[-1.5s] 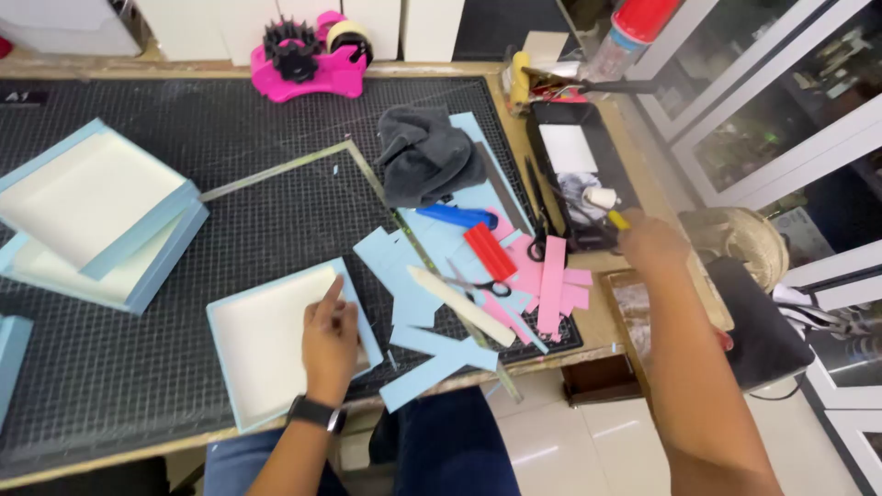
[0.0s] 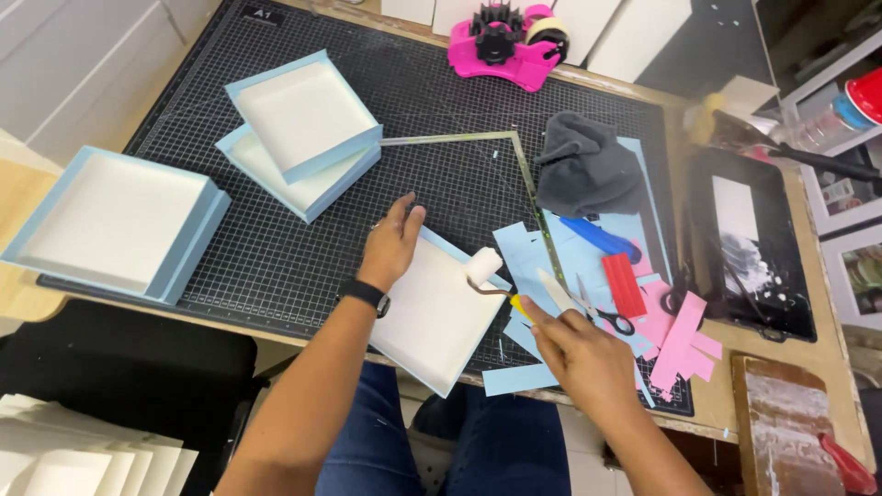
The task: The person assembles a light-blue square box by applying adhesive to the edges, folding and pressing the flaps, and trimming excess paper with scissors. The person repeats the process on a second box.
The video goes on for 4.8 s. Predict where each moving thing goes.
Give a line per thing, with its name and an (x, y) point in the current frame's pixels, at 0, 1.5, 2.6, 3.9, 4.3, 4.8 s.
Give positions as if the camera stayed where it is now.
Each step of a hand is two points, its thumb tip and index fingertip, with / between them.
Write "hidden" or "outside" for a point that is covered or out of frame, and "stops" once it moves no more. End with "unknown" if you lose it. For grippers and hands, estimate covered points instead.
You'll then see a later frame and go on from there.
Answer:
light-blue square box with white inside: (430, 310) (433, 310) (436, 310) (431, 311) (435, 311) (425, 288)
glue roller with yellow handle: (507, 295) (463, 250) (514, 272) (564, 286) (705, 279) (779, 308)
left hand: (418, 209)/(412, 196) (387, 195)/(387, 189) (392, 197)/(394, 188) (393, 199)/(396, 185) (404, 204)/(396, 173) (390, 353)/(422, 321)
right hand: (538, 331)/(525, 312) (491, 271)/(479, 259) (549, 295)/(526, 274) (590, 316)/(581, 300) (716, 314)/(729, 283) (764, 316)/(792, 303)

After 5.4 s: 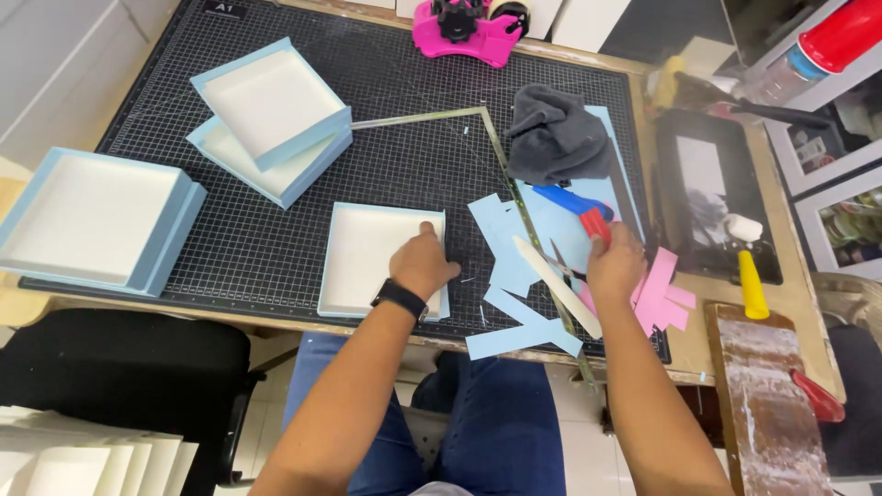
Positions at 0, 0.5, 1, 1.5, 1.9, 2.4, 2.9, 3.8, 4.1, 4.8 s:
red plastic scraper: (597, 226) (452, 216) (451, 288) (449, 292) (452, 308) (530, 286) (530, 286) (530, 286) (515, 287) (514, 273)
dark gray cloth: (558, 135) (558, 135) (558, 135) (558, 135) (558, 135) (558, 135) (540, 140) (566, 130) (542, 132) (542, 132)
left hand: (460, 269)/(429, 241) (447, 273)/(433, 255) (451, 208)/(432, 249) (437, 224)/(433, 243) (433, 264)/(420, 255) (464, 200)/(450, 187) (582, 186)/(558, 129) (470, 231)/(443, 188) (462, 239)/(420, 206) (456, 257)/(435, 247)
right hand: (595, 239)/(607, 233) (456, 230)/(457, 206) (456, 298)/(451, 273) (455, 304)/(448, 277) (456, 317)/(447, 288) (528, 225)/(535, 205) (577, 149)/(572, 157) (585, 100)/(622, 110) (516, 275)/(527, 268) (514, 285)/(517, 262)

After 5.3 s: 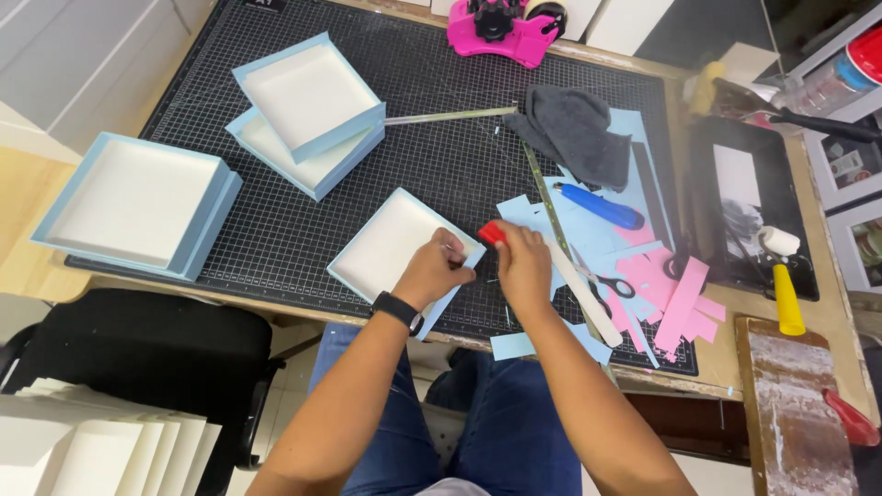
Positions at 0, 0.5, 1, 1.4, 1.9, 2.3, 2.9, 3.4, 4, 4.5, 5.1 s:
light-blue square box with white inside: (405, 262) (419, 253) (418, 251) (417, 254) (419, 254) (418, 258) (413, 255) (410, 252) (409, 250) stops
red plastic scraper: (492, 234) (549, 272) stops
white bone folder: (586, 296) (586, 296) (586, 296) (586, 296) (586, 296) (586, 296) (586, 296) (586, 296) (586, 296) (586, 296) (572, 265)
left hand: (474, 276)/(459, 255) (455, 302)/(462, 290) (459, 307)/(453, 299) (460, 308)/(451, 300) (447, 313)/(444, 304) (439, 313)/(433, 299) (395, 312)/(391, 302) (378, 310)/(372, 303) (375, 315)/(367, 294) (380, 310)/(362, 299) (386, 308)/(371, 272)
right hand: (499, 240)/(495, 223) (485, 258)/(491, 242) (478, 266)/(480, 252) (481, 308)/(463, 306) (473, 301)/(463, 299) (443, 306)/(443, 304) (417, 309)/(417, 305) (393, 305)/(391, 302) (452, 305)/(460, 273) (467, 291)/(477, 286) (567, 273)/(579, 267)

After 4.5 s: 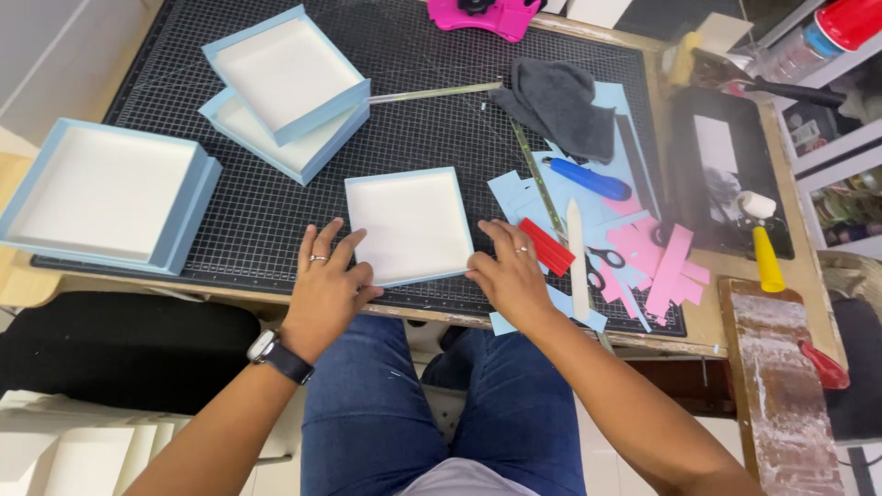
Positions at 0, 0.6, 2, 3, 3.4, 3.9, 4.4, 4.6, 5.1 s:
light-blue square box with white inside: (409, 227) (410, 225) (428, 217) (417, 226) (416, 222) (418, 205) (427, 206) (425, 206) (425, 194)
white bone folder: (577, 259) (574, 239) (420, 290) (523, 271) (507, 244) (439, 256) (461, 221) (441, 258) (436, 245)
left hand: (381, 292)/(362, 283) (389, 290)/(370, 254) (385, 237)/(328, 207) (388, 247)/(317, 211) (384, 245)/(313, 212) (384, 253)/(333, 224) (386, 267)/(351, 232) (392, 262)/(349, 231) (390, 255)/(351, 222)
right hand: (468, 270)/(477, 265) (564, 248)/(576, 241) (458, 329)/(436, 296) (518, 278)/(528, 251) (509, 273)/(512, 239) (451, 281)/(443, 258) (470, 237)/(462, 222) (448, 284)/(442, 256) (446, 267)/(442, 255)

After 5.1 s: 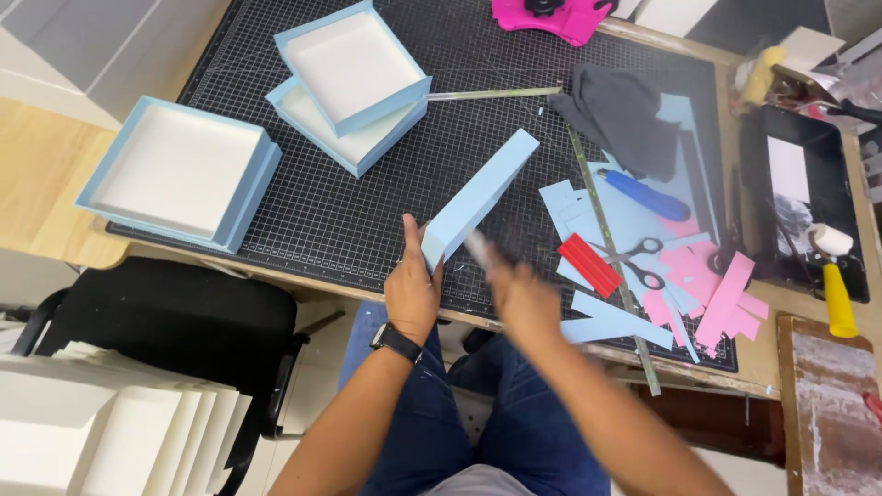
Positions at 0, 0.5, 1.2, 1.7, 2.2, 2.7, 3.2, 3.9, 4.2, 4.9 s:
white bone folder: (480, 251) (488, 249) (497, 234) (489, 248) (457, 288) (491, 249) (457, 275) (497, 242) (514, 221) (450, 280)
left hand: (437, 257)/(404, 221) (437, 259)/(401, 224) (433, 250)/(406, 199) (437, 251)/(411, 197) (438, 237)/(410, 184) (439, 234)/(414, 186) (439, 232)/(411, 186) (437, 234)/(410, 188) (439, 235)/(414, 189) (440, 228)/(423, 177)
right hand: (492, 275)/(488, 262) (504, 268)/(514, 257) (507, 262)/(510, 236) (501, 271)/(496, 244) (464, 310)/(459, 286) (500, 274)/(498, 251) (473, 297)/(465, 290) (506, 262)/(503, 237) (521, 241)/(515, 227) (465, 308)/(455, 285)

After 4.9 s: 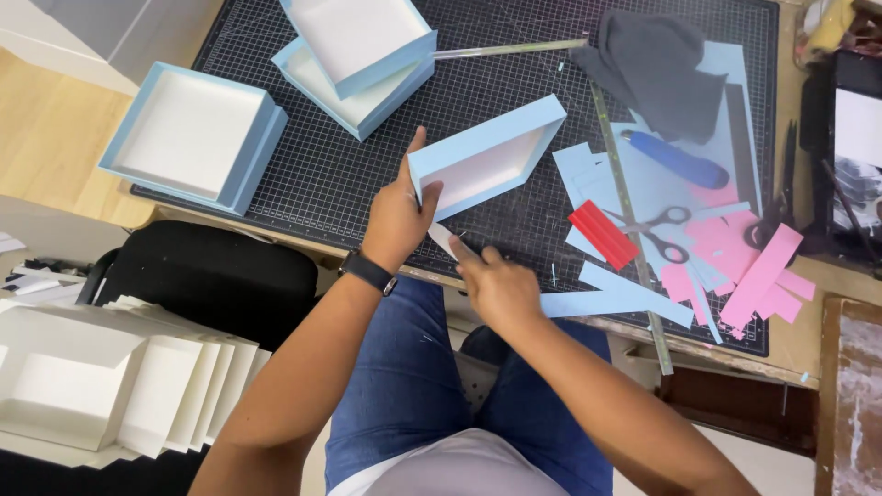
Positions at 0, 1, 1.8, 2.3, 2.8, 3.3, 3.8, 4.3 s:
white bone folder: (446, 241) (446, 239) (454, 232) (519, 199) (447, 242) (488, 218) (466, 228) (452, 246)
right hand: (460, 269)/(452, 247) (460, 266)/(450, 241) (467, 262)/(462, 235) (522, 223)/(525, 202) (452, 271)/(456, 244) (496, 250)/(494, 250) (479, 258)/(481, 235) (458, 271)/(456, 249)

